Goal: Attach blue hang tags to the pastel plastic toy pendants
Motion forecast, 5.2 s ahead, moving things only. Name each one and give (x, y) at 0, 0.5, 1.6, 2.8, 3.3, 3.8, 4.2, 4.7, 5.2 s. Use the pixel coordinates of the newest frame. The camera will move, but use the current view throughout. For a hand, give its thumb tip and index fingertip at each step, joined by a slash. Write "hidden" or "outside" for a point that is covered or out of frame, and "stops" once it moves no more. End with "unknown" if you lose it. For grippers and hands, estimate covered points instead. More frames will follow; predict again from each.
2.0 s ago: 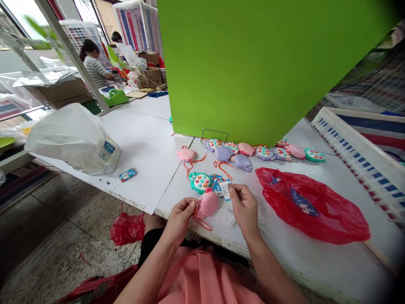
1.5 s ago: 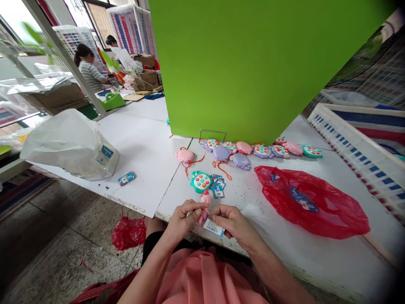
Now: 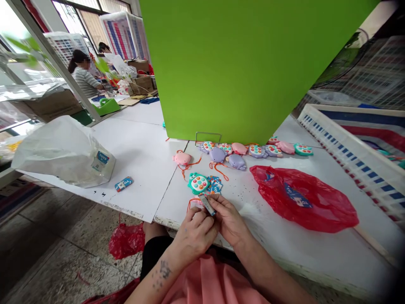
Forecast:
pink plastic toy pendant: (197, 204) (207, 191) (206, 199) (207, 201) (282, 177) hidden hidden hidden hidden
blue hang tag: (208, 206) (208, 203) hidden hidden (312, 155) hidden hidden hidden hidden
left hand: (215, 227)/(221, 223) (194, 203)/(197, 204) (202, 208)/(201, 206) (205, 213)/(207, 212) (216, 220)/(219, 209) (222, 221)/(226, 210) (207, 212)/(213, 209) (207, 209)/(209, 213) (175, 194)/(179, 203)
right hand: (209, 199)/(208, 198) (211, 202)/(211, 202) (207, 207)/(204, 208) (208, 210)/(206, 215) (330, 150)/(326, 155) (327, 164)/(322, 160) (209, 209)/(203, 201) (204, 217)/(204, 205) (215, 205)/(211, 207)

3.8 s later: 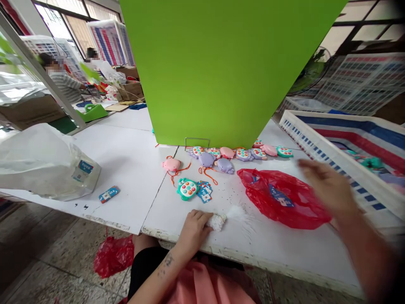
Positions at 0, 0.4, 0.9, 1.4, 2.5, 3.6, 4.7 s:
blue hang tag: (205, 196) (205, 196) (205, 196) (205, 196) (205, 196) (202, 201) (204, 208)
bundle of white plastic tag fasteners: (217, 222) hidden hidden hidden (212, 215) stops
left hand: (211, 227)/(214, 215) (197, 218)/(202, 215) (196, 216)/(198, 219) (163, 202)/(167, 212) (202, 205)/(202, 202) (198, 195)/(195, 193) (202, 210)/(202, 202)
right hand: (301, 166)/(297, 162) (198, 215)/(191, 207) (193, 224)/(192, 211) (204, 211)/(200, 213) (228, 199)/(224, 194) (213, 211)/(212, 212) (213, 206)/(211, 208)

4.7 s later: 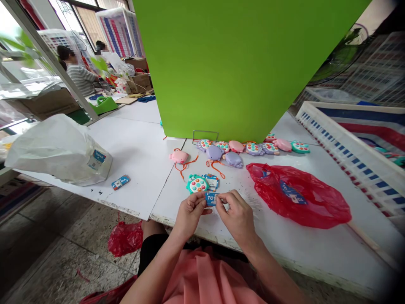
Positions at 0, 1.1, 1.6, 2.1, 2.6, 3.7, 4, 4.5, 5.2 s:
teal plastic toy pendant: (197, 185) (197, 185) (197, 185) (196, 183) (195, 193) stops
blue hang tag: (211, 199) (211, 220) (217, 207) (213, 208) (202, 222) (202, 212) (206, 214) hidden hidden
left hand: (209, 200)/(209, 194) (206, 211)/(214, 211) (183, 183)/(188, 181) (184, 189)/(187, 188) (195, 206)/(197, 209) (198, 210)/(208, 201) (202, 213)/(213, 205) (206, 222)/(215, 219) (200, 211)/(199, 212)
right hand: (220, 198)/(218, 200) (218, 208)/(212, 215) (218, 207)/(219, 212) (214, 209)/(214, 212) (201, 219)/(203, 224) (201, 206)/(200, 202) (200, 206)/(199, 207) (201, 205)/(201, 208) (203, 209)/(200, 209)

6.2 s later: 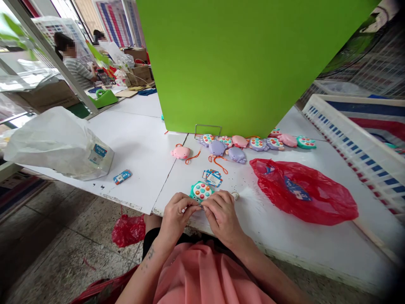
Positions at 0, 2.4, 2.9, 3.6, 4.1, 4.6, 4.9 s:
blue hang tag: hidden (214, 178) (214, 178) (216, 177) (208, 178) (206, 191) (210, 196)
left hand: (198, 206)/(198, 205) (216, 200)/(216, 197) (195, 192)/(198, 194) (214, 180)/(215, 173) (209, 181)/(206, 178) (210, 194)/(211, 191) (209, 199)/(216, 189)
right hand: (206, 206)/(201, 207) (296, 170)/(287, 164) (214, 196)/(210, 196) (235, 191)/(232, 188) (226, 194)/(222, 191) (214, 192)/(212, 194) (215, 193)/(212, 196)

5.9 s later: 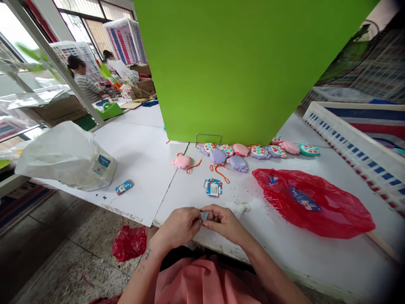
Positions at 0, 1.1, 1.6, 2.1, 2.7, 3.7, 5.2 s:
pink plastic toy pendant: (183, 161) (185, 161) (200, 201) (217, 223) (205, 221) (203, 229) (198, 208)
blue hang tag: (204, 215) (206, 210) (228, 192) (220, 194) (221, 200) (211, 229) hidden
left hand: (199, 220)/(199, 226) (186, 161)/(178, 155) (200, 204)/(195, 196) (212, 221)/(212, 217) (191, 206)/(195, 211) (205, 216)/(209, 217) (225, 238)/(232, 240)
right hand: (203, 224)/(198, 212) (206, 213)/(203, 217) (225, 197)/(221, 196) (219, 198)/(216, 197) (220, 205)/(216, 206) (210, 218)/(211, 228) (211, 210)/(208, 214)

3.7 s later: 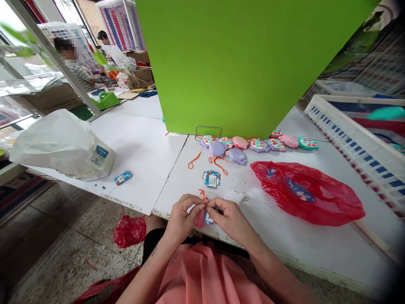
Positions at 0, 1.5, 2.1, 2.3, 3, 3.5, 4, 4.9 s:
pink plastic toy pendant: (201, 216) (196, 197) (204, 213) (203, 216) (201, 216) (201, 217) (202, 220) hidden
left hand: (203, 205)/(206, 206) (222, 225)/(228, 226) (203, 204)/(204, 204) (200, 202)/(202, 201) (198, 202)/(201, 201) (201, 203)/(201, 203) (203, 206)/(202, 208) (202, 201)/(206, 200)
right hand: (208, 207)/(209, 216) (209, 199)/(206, 203) (211, 200)/(205, 198) (209, 202)/(204, 199) (210, 203)/(207, 205) (209, 205)/(206, 209) (209, 206)/(206, 211) unknown

